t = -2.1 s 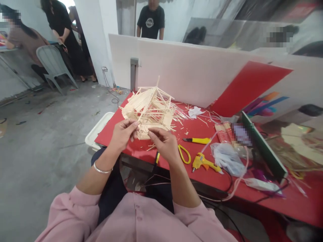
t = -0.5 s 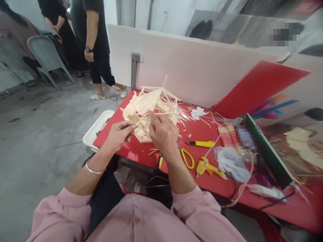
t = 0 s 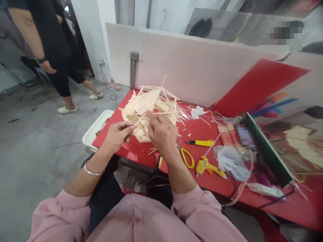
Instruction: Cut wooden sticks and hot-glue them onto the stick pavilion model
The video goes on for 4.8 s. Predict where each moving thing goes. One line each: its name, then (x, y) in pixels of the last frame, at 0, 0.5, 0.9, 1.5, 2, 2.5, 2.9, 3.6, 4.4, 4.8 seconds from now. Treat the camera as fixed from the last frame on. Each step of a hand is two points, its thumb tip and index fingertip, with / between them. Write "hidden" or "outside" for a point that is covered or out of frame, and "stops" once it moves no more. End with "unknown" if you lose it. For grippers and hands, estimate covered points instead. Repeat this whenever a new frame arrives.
thin wooden stick: (141, 119) (140, 119) (139, 120) (139, 119) (137, 122) (136, 122) (137, 121) (167, 152) (166, 151) (168, 153)
black and yellow cutting pliers: (160, 161) (160, 161) (160, 161) (160, 161) (160, 161) (160, 161) (160, 161) (160, 161) (160, 161) (168, 153)
left hand: (136, 127)/(135, 128) (136, 127)/(134, 127) (136, 127)/(134, 127) (136, 127)/(133, 127) (144, 118)/(140, 122) (144, 119)/(139, 121) (144, 119)/(140, 120) (168, 158)/(164, 157) (167, 156)/(162, 156) (169, 158)/(164, 157)
right hand: (151, 122)/(146, 110) (150, 121)/(147, 110) (150, 121)/(146, 110) (149, 120)/(146, 110) (147, 121)/(146, 110) (151, 124)/(148, 111) (182, 148)/(178, 137) (177, 155)/(177, 150) (176, 151)/(181, 145) (160, 161)/(172, 148)

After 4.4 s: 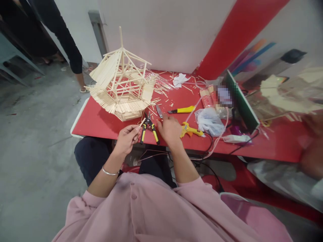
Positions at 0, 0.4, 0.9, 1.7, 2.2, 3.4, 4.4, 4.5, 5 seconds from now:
thin wooden stick: (142, 123) (143, 124) (147, 120) (152, 125) (149, 130) (145, 129) (149, 111) (150, 110) (141, 125)
black and yellow cutting pliers: (149, 126) (148, 126) (157, 140) (159, 142) (157, 141) (153, 142) (168, 133) (166, 132) (157, 128)
left hand: (142, 127)/(140, 128) (144, 128)/(142, 129) (148, 124)/(144, 125) (153, 127)/(150, 130) (149, 133)/(152, 135) (145, 131)/(144, 135) (154, 120)/(153, 107) (154, 120)/(153, 108) (143, 122)/(141, 124)
right hand: (156, 123)/(162, 116) (144, 135)/(154, 121) (159, 151)/(146, 145) (160, 156)/(158, 134) (154, 150)/(153, 138) (155, 154)/(148, 138) (174, 151)/(158, 141) (174, 150)/(156, 141) (153, 136)/(157, 123)

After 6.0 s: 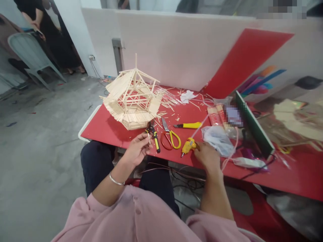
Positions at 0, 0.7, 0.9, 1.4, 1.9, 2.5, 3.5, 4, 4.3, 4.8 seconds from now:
thin wooden stick: (149, 138) (143, 140) (141, 137) (143, 136) (146, 137) (143, 142) (148, 143) (149, 144) (146, 142) (129, 137)
scissors with red and yellow handles: (169, 134) (169, 134) (169, 134) (167, 131) (170, 149) (169, 130) stops
left hand: (152, 137)/(148, 137) (143, 138)/(141, 137) (142, 137)/(138, 138) (142, 139)/(139, 138) (147, 139)/(146, 137) (143, 143)/(141, 142) (151, 143)/(148, 143) (150, 146)/(153, 145) (147, 145)/(149, 146) (129, 140)/(131, 140)
right hand: (197, 148)/(195, 145) (173, 141)/(170, 136) (167, 143)/(164, 138) (167, 136)/(171, 132) (161, 147)/(166, 136) (162, 132)/(169, 129) (150, 146)/(147, 146) (152, 143)/(149, 143) (149, 141)/(147, 142) (137, 111)/(148, 104)

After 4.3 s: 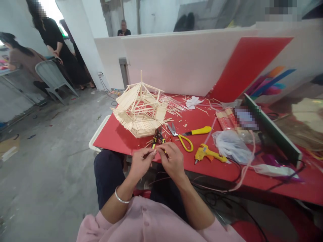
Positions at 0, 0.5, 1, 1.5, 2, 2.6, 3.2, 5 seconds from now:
thin wooden stick: (155, 149) (138, 144) (130, 145) (130, 119) (129, 111) (131, 109) (129, 107) (128, 110)
left hand: (156, 151)/(158, 153) (139, 147)/(140, 147) (131, 147)/(133, 148) (134, 123)/(129, 123) (131, 114)/(126, 113) (130, 110)/(125, 109) (128, 107)/(124, 108) (129, 109)/(125, 107)
right hand: (158, 148)/(156, 149) (145, 119)/(154, 112) (138, 142)/(140, 144) (153, 154)/(153, 155) (150, 139)/(148, 139) (144, 117)/(134, 108) (142, 114)/(132, 107) (208, 152)/(209, 152)

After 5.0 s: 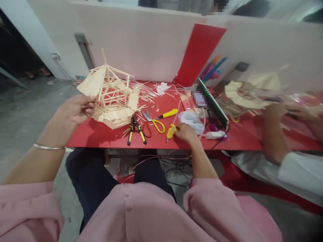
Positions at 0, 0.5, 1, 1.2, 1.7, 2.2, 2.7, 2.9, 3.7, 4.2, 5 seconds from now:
yellow hot glue gun: (172, 131) (178, 123) (145, 94) (118, 71) (113, 73) (114, 72) (115, 72) (115, 71) stops
left hand: (98, 99)/(92, 96) (100, 100)/(96, 98) (99, 100)/(96, 100) (100, 102)/(93, 102) stops

